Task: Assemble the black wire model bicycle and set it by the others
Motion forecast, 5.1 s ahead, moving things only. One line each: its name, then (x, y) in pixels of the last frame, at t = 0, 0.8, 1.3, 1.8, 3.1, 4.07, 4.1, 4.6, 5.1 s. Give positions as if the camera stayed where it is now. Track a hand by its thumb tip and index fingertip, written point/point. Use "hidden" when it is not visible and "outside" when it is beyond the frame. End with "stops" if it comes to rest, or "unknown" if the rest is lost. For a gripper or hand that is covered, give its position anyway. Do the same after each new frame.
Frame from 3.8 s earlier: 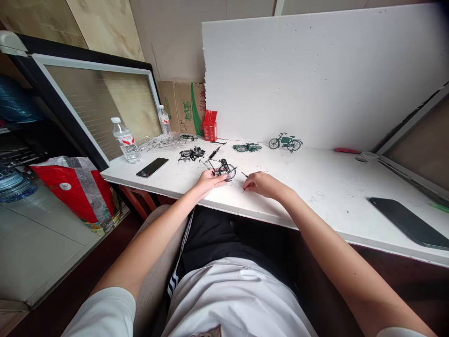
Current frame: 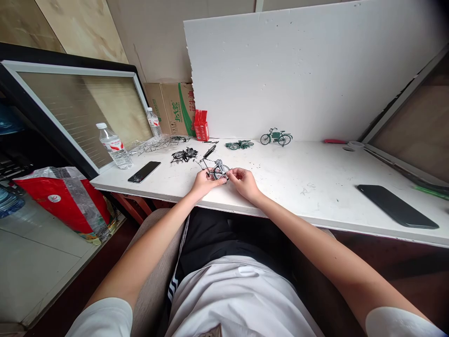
small black screwdriver: (229, 170) (229, 172) (229, 172) (233, 172) (240, 174) (240, 174) (240, 174) (240, 174) hidden
right hand: (227, 171)/(228, 178) (225, 176)/(228, 183) (225, 176)/(227, 181) (229, 172)/(229, 167) (248, 155)/(246, 156) (255, 167)/(253, 172) (256, 167)/(254, 172) (244, 163)/(243, 165) (226, 173)/(226, 174)

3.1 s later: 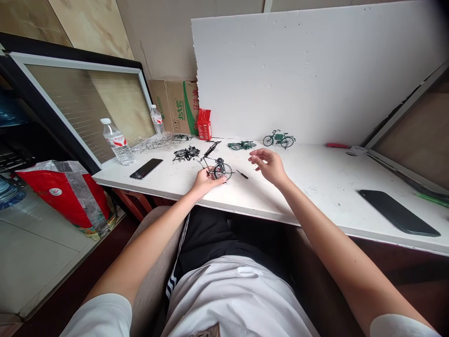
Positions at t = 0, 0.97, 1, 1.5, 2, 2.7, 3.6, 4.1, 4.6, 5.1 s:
black wire model bicycle: (218, 168) (219, 168) (219, 169) (218, 168) (216, 169) (214, 168) (214, 167) (215, 168) (213, 166) (204, 165)
left hand: (227, 179)/(220, 171) (227, 180)/(221, 172) (227, 180)/(221, 172) (229, 179)/(221, 173) (228, 179)/(221, 172) (227, 177)/(223, 172) (225, 172)/(223, 172) (228, 174)/(224, 171) (225, 173)/(216, 168) (217, 169)/(210, 167)
right hand: (251, 156)/(249, 157) (257, 168)/(255, 173) (258, 168)/(256, 173) (246, 164)/(245, 166) (229, 173)/(228, 174) (227, 173)/(227, 174) (232, 168)/(231, 168) (223, 170)/(229, 180) (226, 171)/(228, 176) (227, 178)/(224, 179)

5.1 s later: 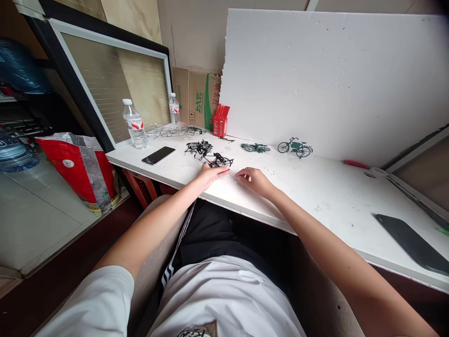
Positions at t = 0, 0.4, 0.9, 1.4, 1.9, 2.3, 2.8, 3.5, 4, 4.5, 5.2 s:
right hand: (239, 177)/(235, 178) (235, 180)/(234, 182) (239, 171)/(238, 173) (237, 175)/(235, 174) (236, 175)/(234, 174) (235, 175)/(238, 169) (233, 166)/(235, 173) (237, 166)/(238, 171) (235, 167)/(235, 172) (233, 170)/(233, 172) (232, 170)/(232, 172)

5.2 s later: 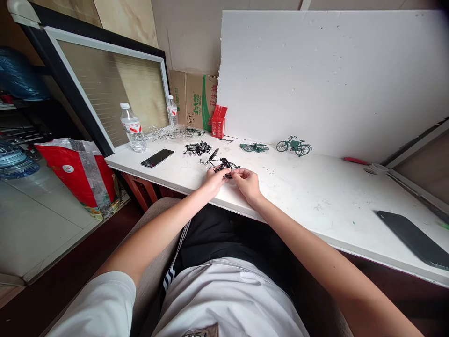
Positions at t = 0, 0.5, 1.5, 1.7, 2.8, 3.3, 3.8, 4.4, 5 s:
black wire model bicycle: (224, 166) (223, 166) (225, 166) (224, 166) hidden (224, 174) stops
small black screwdriver: hidden hidden hidden hidden (252, 172) (242, 164) (236, 172) stops
right hand: (231, 171)/(231, 173) (230, 171)/(231, 174) (232, 172)/(232, 174) (239, 167)/(238, 172) (256, 166)/(257, 172) (248, 160)/(249, 163) (239, 167)/(236, 167) (239, 168)/(236, 172) (243, 164)/(241, 168)

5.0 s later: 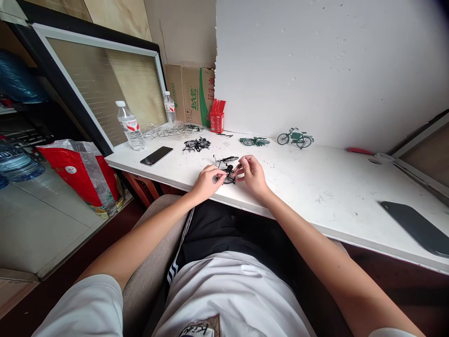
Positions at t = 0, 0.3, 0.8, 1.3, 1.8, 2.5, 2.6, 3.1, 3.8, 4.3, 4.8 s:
small black screwdriver: (236, 168) (236, 165) (230, 165) stops
right hand: (242, 158)/(240, 163) (242, 154)/(239, 159) (234, 157)/(232, 161) (233, 158)/(231, 162) (233, 159)/(230, 163) (231, 161)/(228, 164) (230, 161)/(228, 164) (229, 162)/(227, 164) (227, 164)/(221, 165) (225, 166)/(220, 162) (223, 166)/(223, 162)

